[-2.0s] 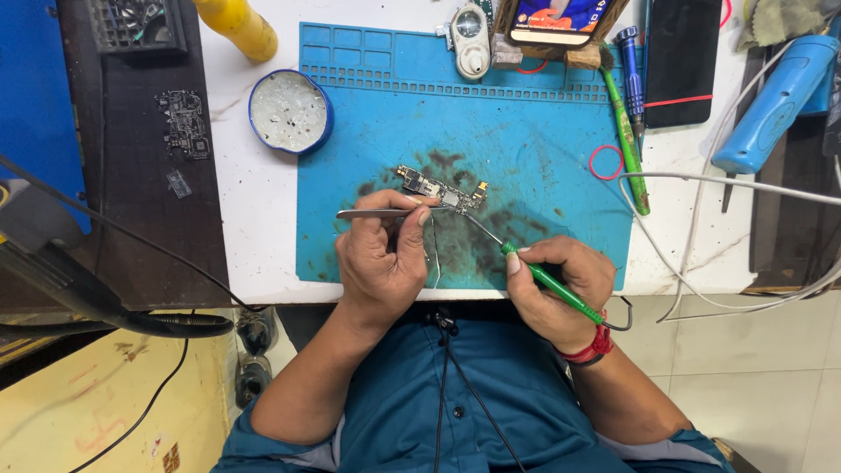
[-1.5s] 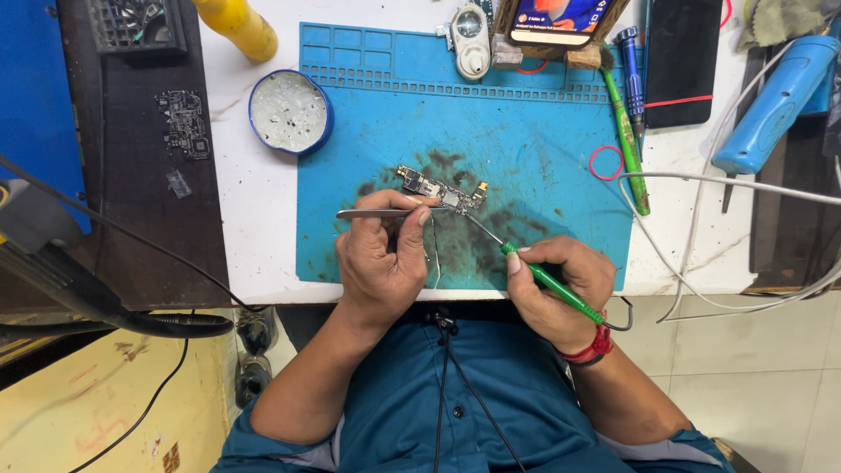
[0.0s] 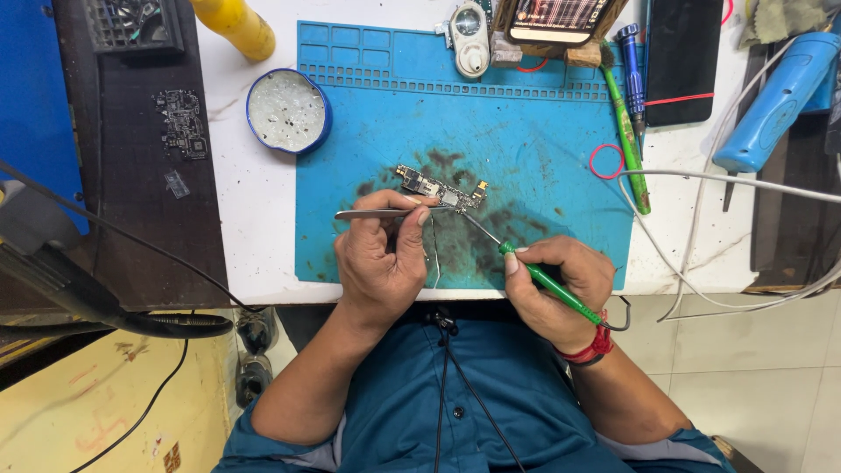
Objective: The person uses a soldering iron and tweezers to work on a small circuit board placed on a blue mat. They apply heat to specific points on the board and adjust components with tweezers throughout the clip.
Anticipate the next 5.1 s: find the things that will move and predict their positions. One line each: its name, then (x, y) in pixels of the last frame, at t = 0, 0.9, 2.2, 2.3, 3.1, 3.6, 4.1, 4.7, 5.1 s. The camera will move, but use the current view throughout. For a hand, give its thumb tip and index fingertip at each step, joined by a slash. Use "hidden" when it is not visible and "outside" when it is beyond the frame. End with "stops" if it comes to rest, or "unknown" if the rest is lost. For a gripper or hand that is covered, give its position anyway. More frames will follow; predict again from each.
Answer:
right hand: (512, 254)/(525, 255) (517, 256)/(530, 256) (521, 240)/(526, 242) stops

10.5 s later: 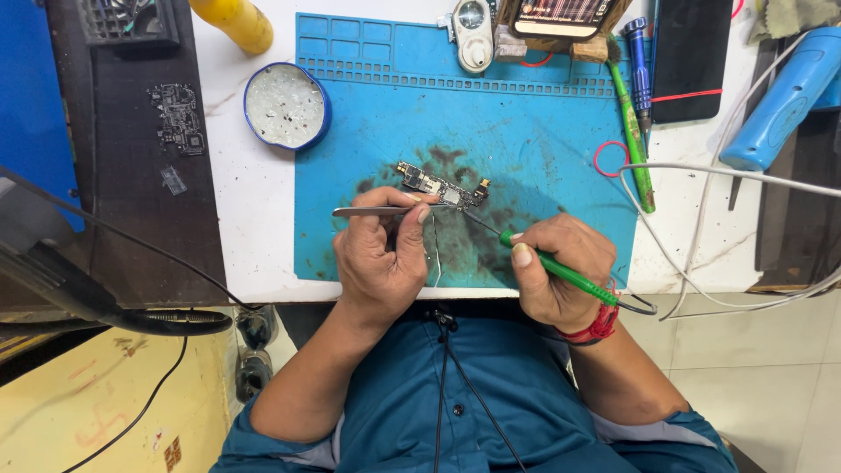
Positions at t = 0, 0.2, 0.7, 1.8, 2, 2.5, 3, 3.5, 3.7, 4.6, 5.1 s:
green soldering iron: (545, 261) (545, 261) (545, 261) (545, 261) (545, 263) (547, 252) (551, 237) (476, 228) (482, 227) (539, 271) (537, 272)
metal tweezers: (388, 210) (388, 210) (387, 210) (388, 210) (388, 210) (388, 210) (384, 210) (367, 211) (348, 217) (391, 215) (391, 215)
small narrow circuit board: (442, 188) (442, 188) (441, 188) (442, 188) (442, 188) (443, 188) (445, 194) (427, 202) (422, 209) (435, 205) (435, 205)
left hand: (422, 208)/(408, 199) (422, 208)/(408, 200) (423, 208)/(407, 199) (423, 208)/(407, 199) (423, 209)/(407, 200) (421, 209)/(407, 199) (416, 207)/(399, 193) (396, 207)/(377, 195) (382, 209)/(359, 197) (418, 212)/(403, 203) (420, 211)/(405, 203)
right hand: (520, 239)/(525, 241) (519, 239)/(524, 241) (519, 240)/(524, 242) (519, 240)/(523, 241) (519, 242)/(524, 243) (520, 236)/(527, 219) (504, 225)/(521, 200) (462, 224)/(448, 198) (472, 218)/(458, 194) (513, 251)/(527, 246) (511, 250)/(527, 248)

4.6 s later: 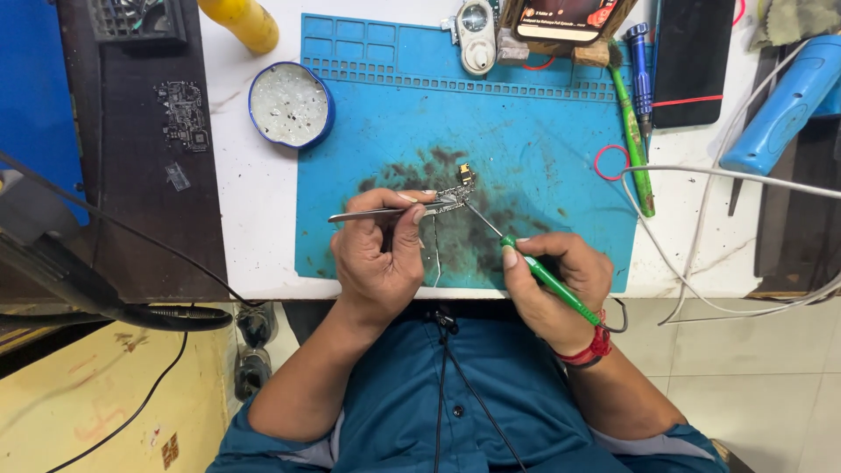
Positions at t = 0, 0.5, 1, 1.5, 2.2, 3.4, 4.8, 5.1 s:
green soldering iron: (537, 271) (536, 271) (536, 271) (537, 271) (539, 271) (542, 272) (601, 230) (594, 228)
right hand: (512, 250)/(527, 245) (511, 249)/(526, 248) (510, 247)/(524, 248) (511, 248)/(523, 248) (513, 247)/(527, 248) (518, 246)/(531, 246) (576, 204)/(589, 196) (568, 207)/(576, 200)

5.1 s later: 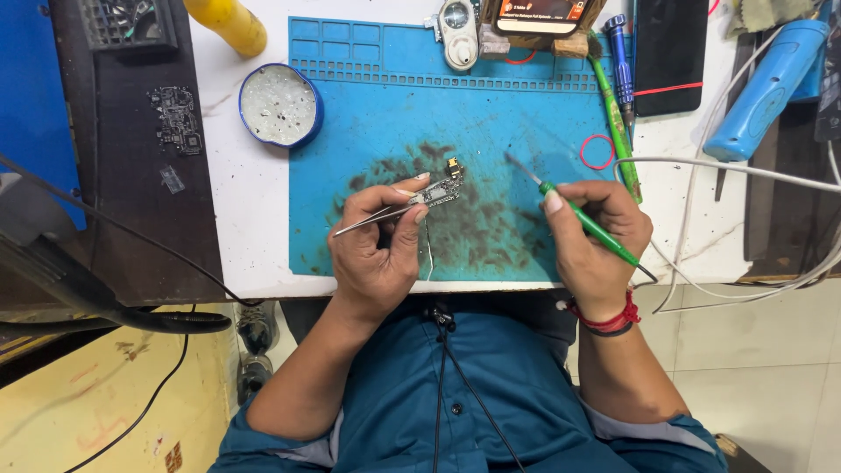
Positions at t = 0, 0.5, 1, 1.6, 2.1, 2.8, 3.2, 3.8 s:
metal tweezers: (385, 214) (414, 208) (418, 203) stops
left hand: (420, 207)/(401, 196) (442, 206)/(427, 194) (446, 201)/(434, 185) (449, 202)/(437, 189) (449, 203)/(438, 187) (451, 205)/(440, 189) (450, 205)/(439, 189) (451, 202)/(442, 182)

